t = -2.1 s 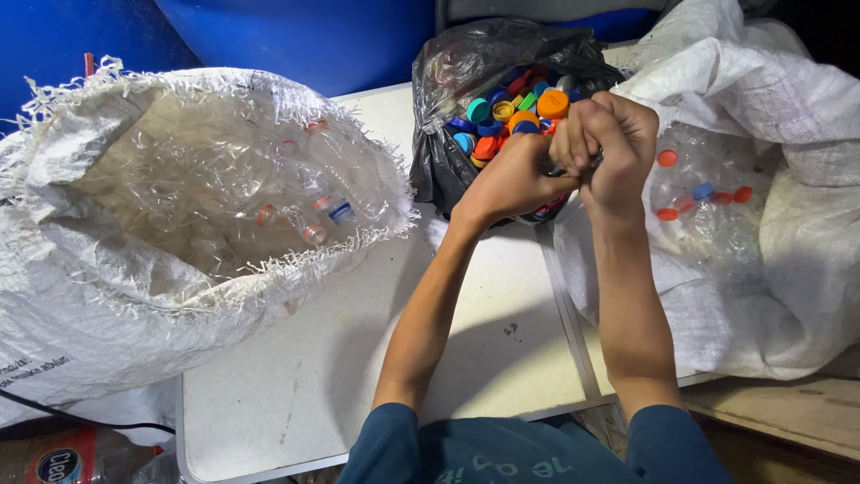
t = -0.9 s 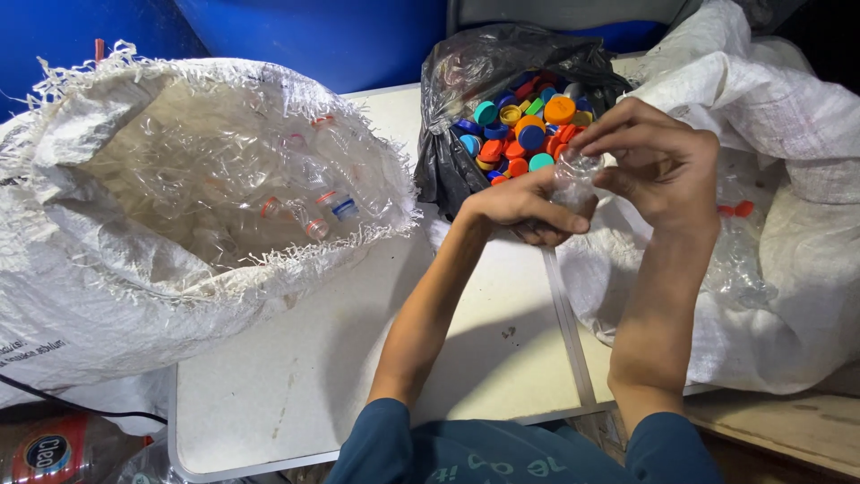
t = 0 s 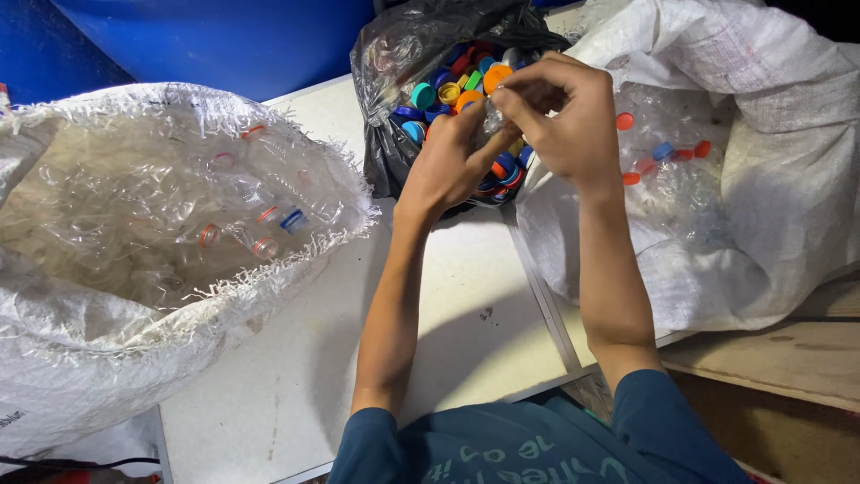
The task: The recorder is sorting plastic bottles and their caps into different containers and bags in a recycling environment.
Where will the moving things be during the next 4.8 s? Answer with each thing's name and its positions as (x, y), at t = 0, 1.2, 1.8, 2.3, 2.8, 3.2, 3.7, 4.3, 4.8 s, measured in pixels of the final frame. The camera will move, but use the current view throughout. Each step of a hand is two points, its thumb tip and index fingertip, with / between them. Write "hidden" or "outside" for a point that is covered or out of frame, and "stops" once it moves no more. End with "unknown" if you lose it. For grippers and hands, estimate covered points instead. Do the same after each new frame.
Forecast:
clear crumpled plastic bottle: (492, 124) (473, 125) (474, 161) (463, 151) (435, 135) (351, 186) (198, 288) (170, 279) hidden
left hand: (515, 129)/(495, 125) (489, 120)/(475, 101) (489, 173)/(482, 179) (492, 160)/(484, 161) (445, 127)/(428, 126) (367, 182)/(342, 177) (240, 276)/(171, 272) (157, 330)/(131, 288) (146, 301)/(140, 271)
right hand: (506, 85)/(511, 82) (469, 95)/(483, 96) (501, 168)/(474, 145) (464, 144)/(468, 130) (431, 121)/(441, 122) (347, 174)/(356, 173) (220, 288)/(187, 268) (229, 312)/(217, 294) (224, 316)/(219, 305)

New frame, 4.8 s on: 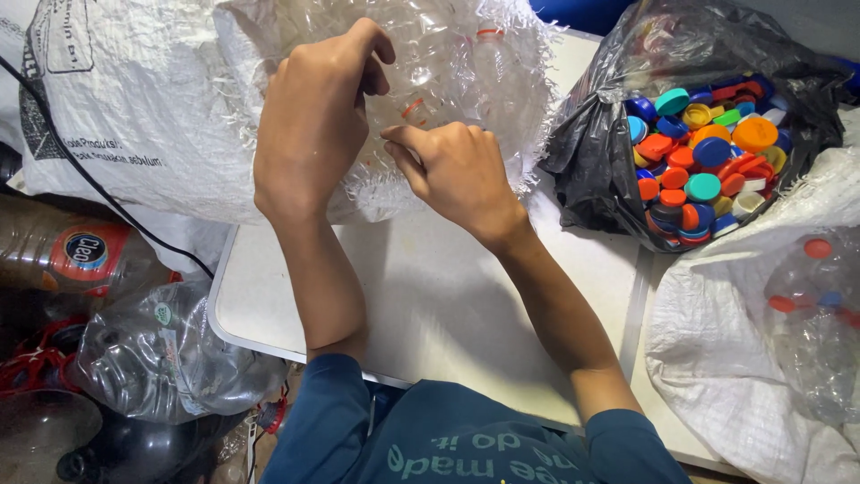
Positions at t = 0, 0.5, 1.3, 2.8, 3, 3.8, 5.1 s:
white woven sack of capped bottles: (773, 323) (773, 323) (773, 323) outside outside outside outside
left hand: (355, 84)/(378, 53) (409, 93)/(418, 53) (579, 197)/(601, 170) (815, 264)/outside (830, 259)/outside (833, 253)/outside (790, 293)/outside
right hand: (388, 147)/(387, 135) (416, 150)/(422, 132) (610, 156)/(630, 129) unknown

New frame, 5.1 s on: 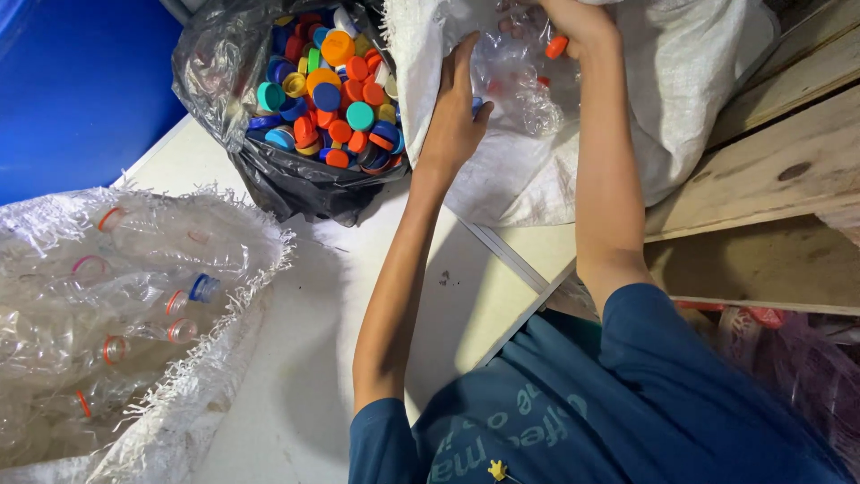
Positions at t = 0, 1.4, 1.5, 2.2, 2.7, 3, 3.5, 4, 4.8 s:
clear plastic bottle with red neck ring: (551, 19) (288, 291) (281, 301) (240, 349) (241, 342) (250, 351) (241, 366) (258, 354) (353, 313)
red bottle cap: (555, 47) hidden hidden (235, 289) (246, 283) (248, 292) (263, 296) (272, 273) (281, 241)
white woven sack of capped bottles: (571, 81) (581, 109) stops
left hand: (488, 107)/(472, 33) (324, 287)/(277, 260) (303, 286)/(217, 262) (229, 304)/(185, 284) (250, 314)/(195, 283) (283, 316)/(221, 286) (277, 326)/(226, 298) (272, 311)/(230, 280) (356, 282)/(345, 266)
right hand: outside (258, 214)/(292, 207) (254, 217)/(289, 212) (236, 305)/(229, 277) (264, 313)/(229, 295) (268, 316)/(230, 304) (290, 314)/(245, 306) (300, 296)/(257, 286) (291, 261)/(262, 245)

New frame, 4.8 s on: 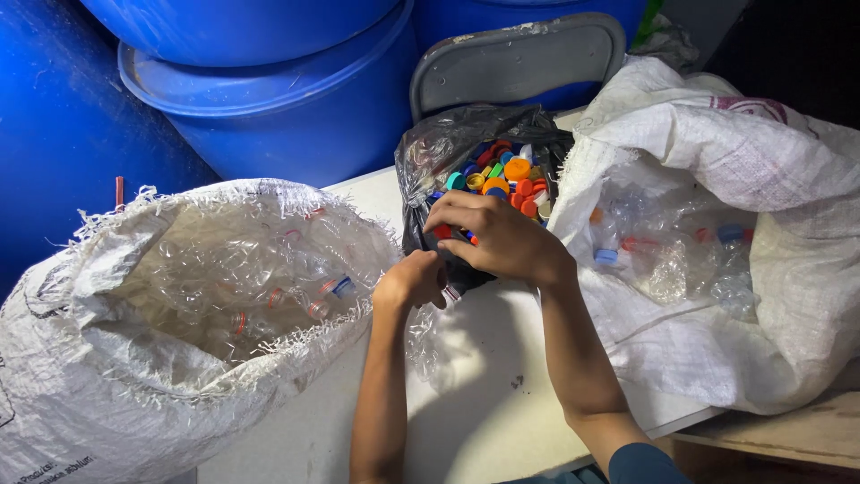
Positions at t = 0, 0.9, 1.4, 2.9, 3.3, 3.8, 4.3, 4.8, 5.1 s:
clear plastic bottle with red neck ring: (425, 329) (424, 325) (424, 325) (402, 251) (331, 243) (321, 240) (314, 245) (317, 252) (330, 232)
red bottle cap: (442, 231) (477, 170) (478, 178) hidden hidden hidden hidden hidden hidden
black plastic bag of colorful caps: (484, 180) (473, 194) (475, 189) (477, 180) stops
left hand: (440, 306)/(438, 291) (436, 220)/(429, 194) (462, 240)/(456, 221) (404, 249)/(389, 220) (322, 223)/(296, 230) (298, 224)/(267, 204) (300, 200)/(261, 182) (287, 199)/(255, 176) (275, 222)/(273, 179)
right hand: (440, 247)/(430, 228) (466, 183)/(470, 163) (474, 185)/(468, 174) (410, 245)/(398, 194) (372, 259)/(352, 215) (351, 252)/(341, 221) (352, 262)/(335, 236) (322, 250)/(316, 224) (327, 245)/(316, 218)

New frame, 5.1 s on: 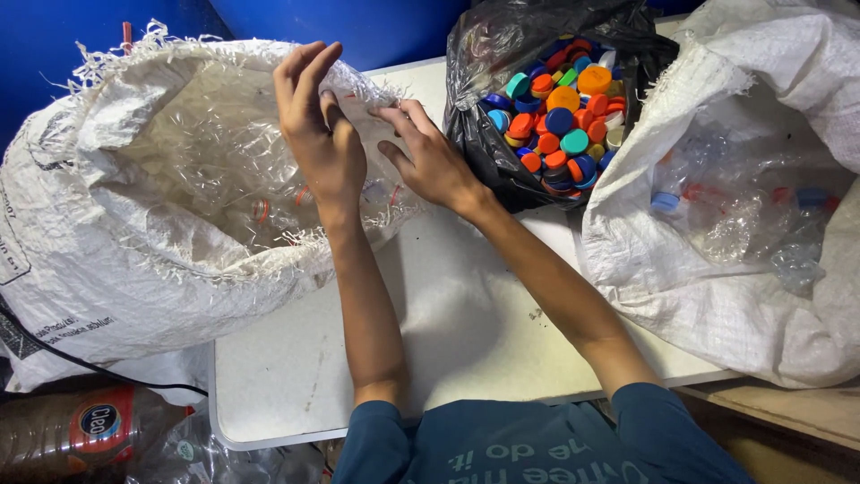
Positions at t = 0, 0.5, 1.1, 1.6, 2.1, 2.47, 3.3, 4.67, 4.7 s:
clear plastic bottle with blue neck ring: (691, 165) (691, 165) (691, 165) (691, 165) (691, 165) (691, 165) (722, 161) (616, 154) (618, 156)
light blue bottle cap: (665, 202) (665, 202) (665, 202) (665, 202) (665, 202) (665, 202) (676, 199) (594, 131) (598, 134)
left hand: (330, 107)/(336, 48) (331, 109)/(355, 65) (333, 93)/(346, 66) (370, 87)/(377, 71) (640, 153)/(653, 131) (680, 220)/(698, 187) (675, 221)/(684, 175) (661, 164)/(634, 121) (661, 163)/(631, 122)
right hand: (380, 147)/(372, 112) (395, 148)/(390, 117) (394, 144)/(389, 126) (414, 144)/(428, 118) (702, 172)/(709, 156) (731, 181)/(732, 129) (742, 196)/(745, 135) (696, 130)/(696, 124) (700, 129)/(700, 121)

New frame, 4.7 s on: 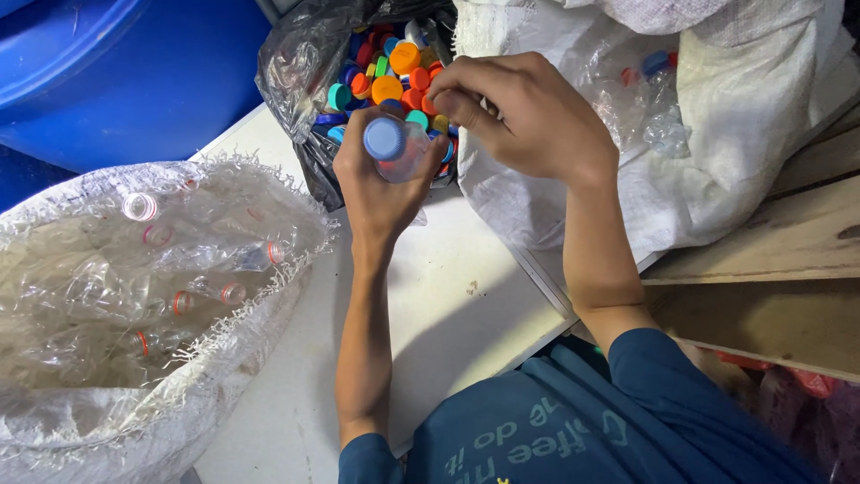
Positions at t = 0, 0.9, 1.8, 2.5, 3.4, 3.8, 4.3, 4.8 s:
clear plastic bottle with blue neck ring: (402, 156) (403, 229) (369, 274) (427, 265) (407, 253) stops
light blue bottle cap: (384, 137) (425, 146) (408, 187) (410, 102) (396, 67) stops
black plastic bag of colorful caps: (365, 91) (365, 91) (365, 91) (365, 91) (384, 96) (378, 89) stops
left hand: (446, 140)/(398, 116) (446, 200)/(411, 178) (382, 269)/(428, 247) (437, 244)/(423, 229) (405, 179)/(398, 164) (396, 149)/(382, 139) (389, 145)/(372, 136) (361, 175)/(364, 160)
right hand: (443, 105)/(443, 94) (393, 153)/(420, 130) (435, 214)/(412, 200) (409, 122)/(403, 86) (455, 75)/(478, 69) (481, 47)/(485, 37) (477, 20)/(477, 17) outside/(508, 2)

